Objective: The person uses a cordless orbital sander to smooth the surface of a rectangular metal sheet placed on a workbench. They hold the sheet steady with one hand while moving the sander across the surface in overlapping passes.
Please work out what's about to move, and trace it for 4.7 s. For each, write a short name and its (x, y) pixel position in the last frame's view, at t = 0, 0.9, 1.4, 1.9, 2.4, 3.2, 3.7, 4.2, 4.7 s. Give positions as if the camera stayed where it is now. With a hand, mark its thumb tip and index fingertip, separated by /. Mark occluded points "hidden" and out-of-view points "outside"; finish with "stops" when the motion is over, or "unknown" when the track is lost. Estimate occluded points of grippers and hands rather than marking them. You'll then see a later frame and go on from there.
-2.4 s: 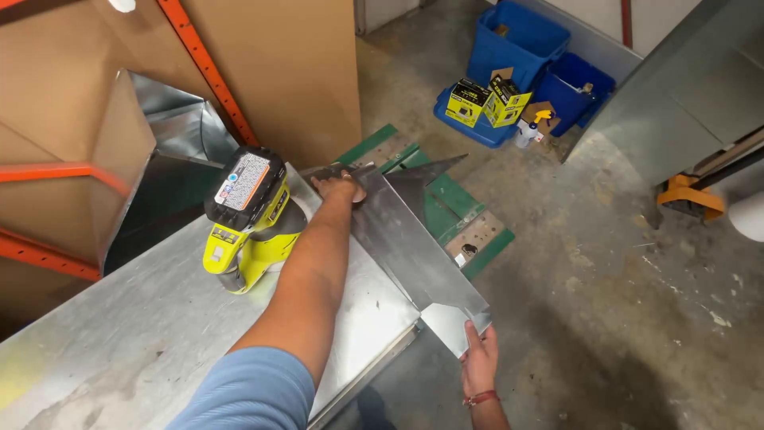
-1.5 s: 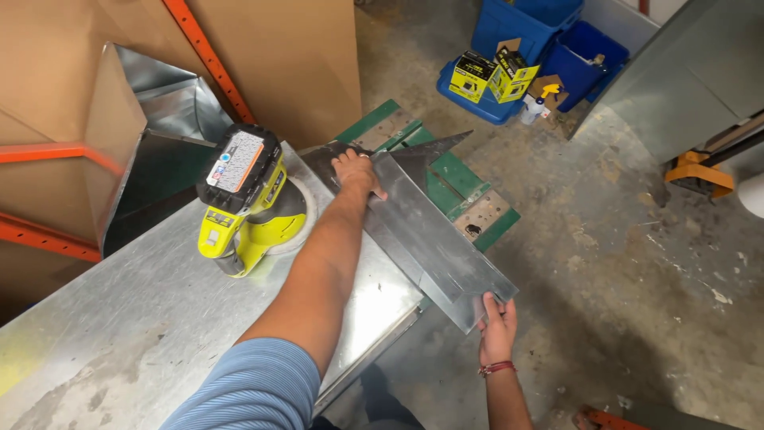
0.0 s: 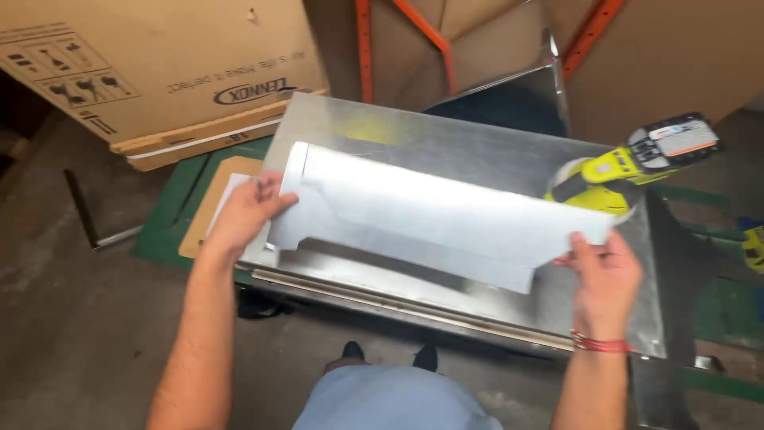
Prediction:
lime green cordless orbital sander: (621, 174) (621, 174) (547, 139) (542, 150) (558, 146) (516, 158) (485, 175) (440, 218) (440, 221)
long notched metal sheet: (432, 221) (381, 229) (376, 240) (366, 249) (365, 250) (364, 252) (359, 249) (357, 252) (364, 250)
left hand: (295, 197)/(292, 180) (293, 243)/(290, 233) (382, 258)/(351, 220) (373, 268)/(339, 230) (372, 267)/(338, 230) (371, 266)/(337, 229) (370, 264)/(337, 226) (374, 274)/(336, 229) (365, 266)/(338, 228)
right hand: (575, 235)/(580, 224) (489, 195)/(507, 186) (513, 149)/(526, 149) (545, 158)/(526, 160) (576, 176)/(548, 167) (556, 205)/(519, 208) (533, 211)/(498, 224) (477, 240)/(464, 254) (475, 243)/(466, 258)

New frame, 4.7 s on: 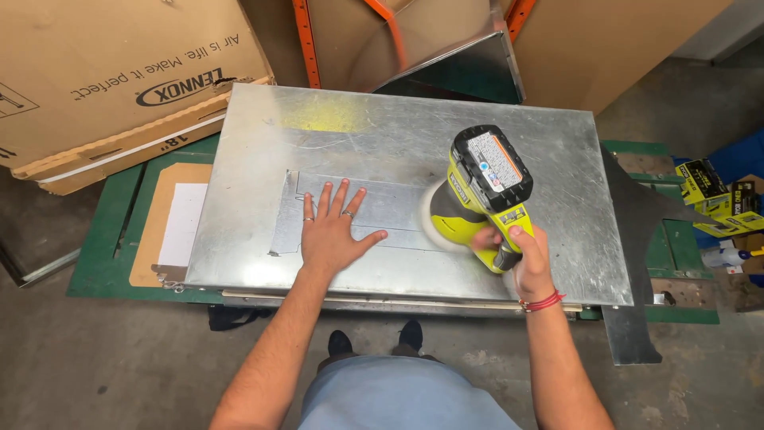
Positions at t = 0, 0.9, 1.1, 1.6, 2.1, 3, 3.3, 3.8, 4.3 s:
lime green cordless orbital sander: (480, 197) (455, 181) (450, 177) (443, 180) (454, 199) (489, 192) (504, 188) (515, 184) (517, 184)
left hand: (387, 234)/(363, 191) (392, 236)/(350, 185) (396, 234)/(353, 184) (399, 235)/(368, 185) (382, 215)/(369, 187) (386, 218)/(370, 187) unknown
right hand: (509, 224)/(495, 239) (481, 209)/(466, 229) (477, 203)/(463, 224) (468, 203)/(457, 226) (480, 227)/(469, 248) (513, 219)/(497, 238) (526, 213)/(509, 233) (535, 209)/(517, 228) (538, 208)/(519, 228)

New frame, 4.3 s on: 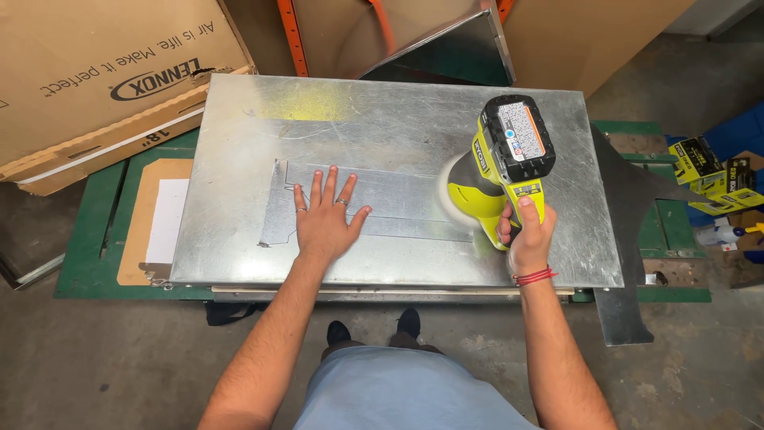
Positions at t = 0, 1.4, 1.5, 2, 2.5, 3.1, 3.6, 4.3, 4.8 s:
lime green cordless orbital sander: (500, 170) (468, 182) (464, 183) (442, 186) (436, 183) (428, 177) (436, 170) (469, 167) (494, 165)
right hand: (522, 193)/(504, 214) (491, 212)/(478, 233) (488, 213)/(475, 234) (468, 215)/(458, 237) (461, 212)/(451, 234) (454, 205)/(445, 227) (460, 196)/(450, 219) (494, 194)/(480, 214) (515, 191)/(497, 211)

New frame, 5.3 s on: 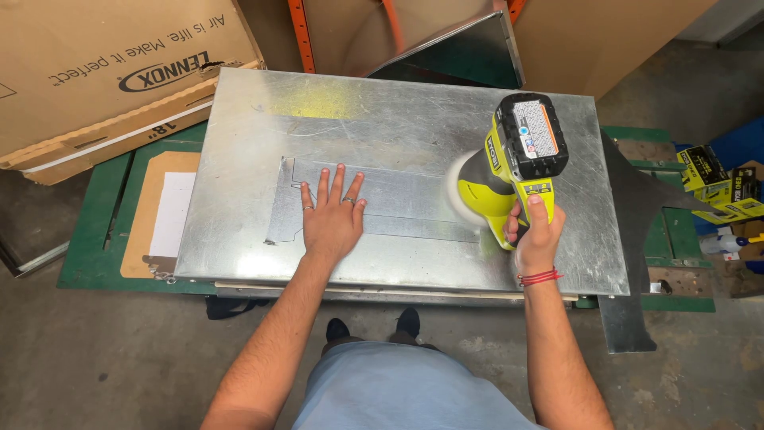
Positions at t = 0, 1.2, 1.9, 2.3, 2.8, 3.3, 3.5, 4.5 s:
lime green cordless orbital sander: (512, 168) (465, 180) (451, 175) (437, 176) (439, 181) (454, 174) (453, 169) (450, 186)
right hand: (532, 193)/(513, 213) (491, 210)/(477, 232) (475, 204)/(462, 226) (462, 204)/(451, 226) (466, 213)/(456, 234) (478, 204)/(465, 226) (476, 198)/(463, 220) (477, 217)/(466, 238)

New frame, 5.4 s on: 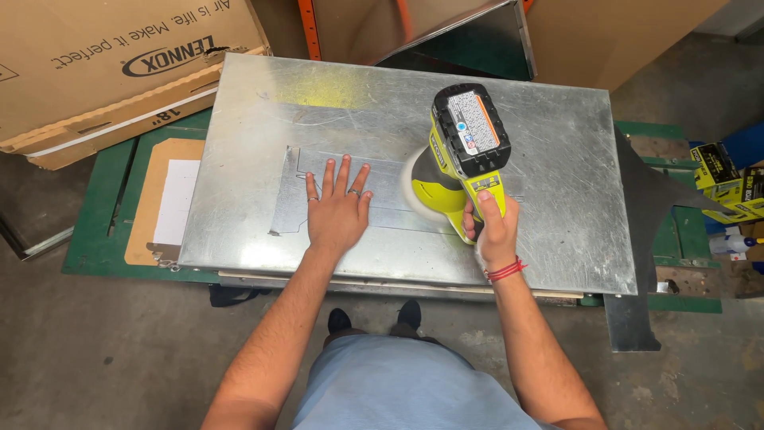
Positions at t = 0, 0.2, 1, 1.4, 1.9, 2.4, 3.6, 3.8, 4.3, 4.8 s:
lime green cordless orbital sander: (458, 160) (453, 162) (455, 183) (467, 181) (486, 175) (513, 169) (534, 177) (536, 183) (525, 199) (503, 200)
left hand: (370, 192)/(366, 167) (370, 192)/(366, 167) (370, 192)/(366, 167) (370, 192)/(367, 167) (395, 209)/(368, 167) stops
right hand: (481, 189)/(467, 213) (477, 191)/(464, 215) (482, 215)/(469, 236) (492, 213)/(478, 233) (511, 204)/(494, 225) (538, 197)/(517, 218) (556, 205)/(534, 225) (558, 213)/(536, 232) (548, 231)/(528, 249) (525, 230)/(508, 252)

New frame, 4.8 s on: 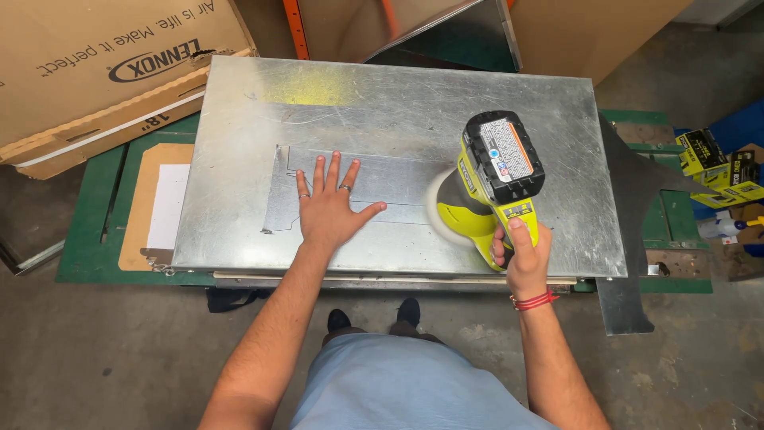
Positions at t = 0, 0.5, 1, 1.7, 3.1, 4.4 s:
lime green cordless orbital sander: (489, 188) (480, 187) (463, 188) (451, 184) (440, 165) (468, 150)
right hand: (513, 216)/(497, 239) (504, 217)/(489, 238) (489, 219)/(476, 241) (476, 214)/(465, 237) (463, 194)/(454, 217) (491, 177)/(477, 199)

